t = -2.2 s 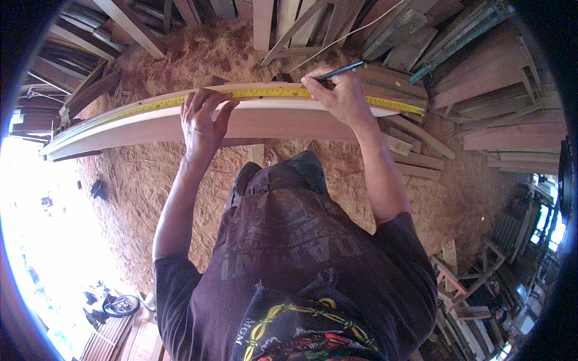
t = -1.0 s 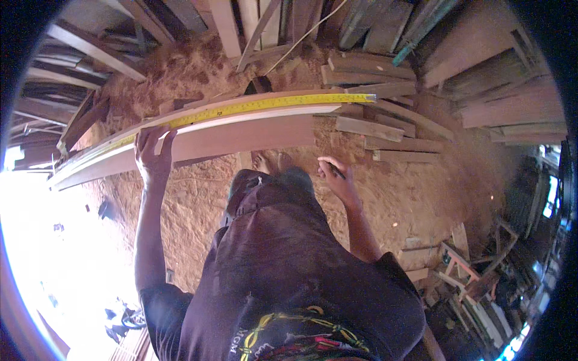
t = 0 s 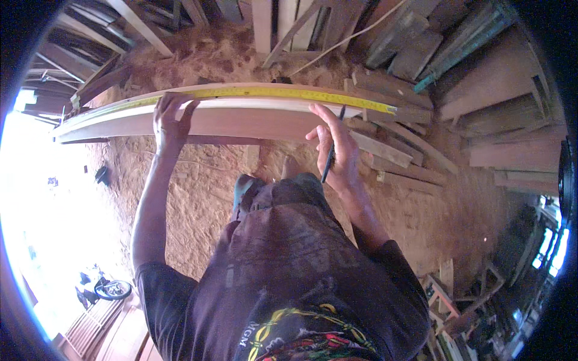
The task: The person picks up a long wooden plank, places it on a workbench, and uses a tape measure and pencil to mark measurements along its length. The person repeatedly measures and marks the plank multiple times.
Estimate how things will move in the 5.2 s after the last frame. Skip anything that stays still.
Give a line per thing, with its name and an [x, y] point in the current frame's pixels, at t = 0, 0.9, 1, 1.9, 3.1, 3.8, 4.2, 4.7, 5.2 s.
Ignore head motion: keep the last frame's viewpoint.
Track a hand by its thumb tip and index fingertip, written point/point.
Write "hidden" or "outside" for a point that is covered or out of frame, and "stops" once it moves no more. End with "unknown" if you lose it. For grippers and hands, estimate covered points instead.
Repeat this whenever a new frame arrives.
dark blue pencil: [333, 145] [307, 129] [296, 127] [147, 79] [152, 83] [152, 95] [159, 92] [85, 105] [95, 99]
left hand: [195, 102]/[190, 96] [200, 103]/[194, 98] [203, 103]/[196, 99] [240, 103]/[243, 77] [107, 141]/[99, 134] [92, 125]/[89, 121] [91, 123]/[89, 120] stops
right hand: [321, 128]/[318, 106] [292, 116]/[290, 96] [279, 114]/[276, 95] [137, 91]/[139, 79] [146, 93]/[144, 79] [149, 101]/[149, 85] [158, 97]/[158, 78] [82, 104]/[88, 99] [92, 107]/[96, 107]

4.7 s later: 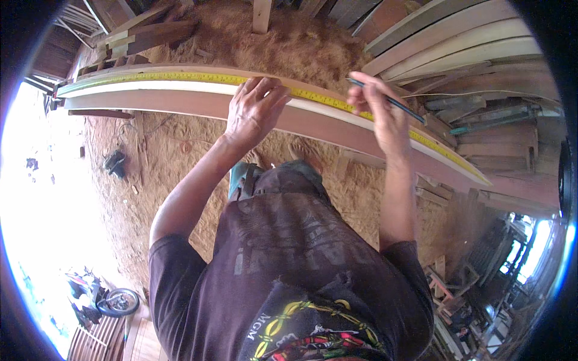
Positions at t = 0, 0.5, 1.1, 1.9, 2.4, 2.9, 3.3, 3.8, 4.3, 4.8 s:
dark blue pencil: [387, 98] [343, 79] [338, 80] [337, 78] [337, 78] [336, 78] [336, 78] [339, 77] [368, 76] [280, 38]
left hand: [285, 99]/[285, 93] [287, 99]/[287, 92] [285, 97]/[286, 92] [285, 98]/[285, 92] [285, 97]/[284, 91] [286, 97]/[283, 91] [286, 97]/[284, 92] [286, 97]/[286, 91] [288, 99]/[288, 91] [294, 105]/[297, 93]
right hand: [369, 86]/[354, 76] [315, 81]/[314, 83] [311, 82]/[312, 82] [310, 81]/[310, 82] [309, 80]/[311, 81] [307, 83]/[310, 80] [308, 81]/[310, 81] [311, 80]/[310, 82] [349, 66]/[341, 61] [243, 31]/[243, 31]

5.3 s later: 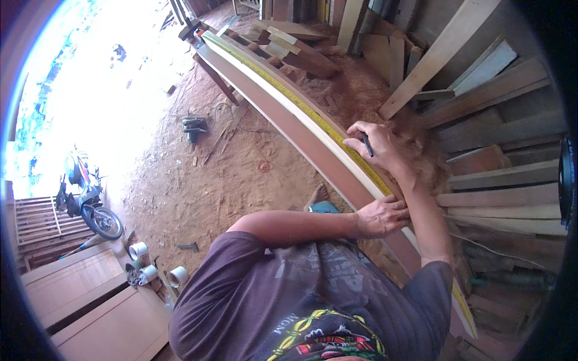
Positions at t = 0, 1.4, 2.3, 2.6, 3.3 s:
dark blue pencil: [368, 144] [384, 162] [386, 133] [268, 38] [231, 29]
left hand: [395, 228]/[405, 221] [267, 86]/[269, 76] [261, 91]/[269, 82] [260, 95]/[269, 87] [261, 95]/[266, 87]
right hand: [346, 142]/[350, 132] [370, 159]/[377, 148] [386, 114]/[395, 113] [267, 29]/[274, 30] [224, 27]/[231, 27]

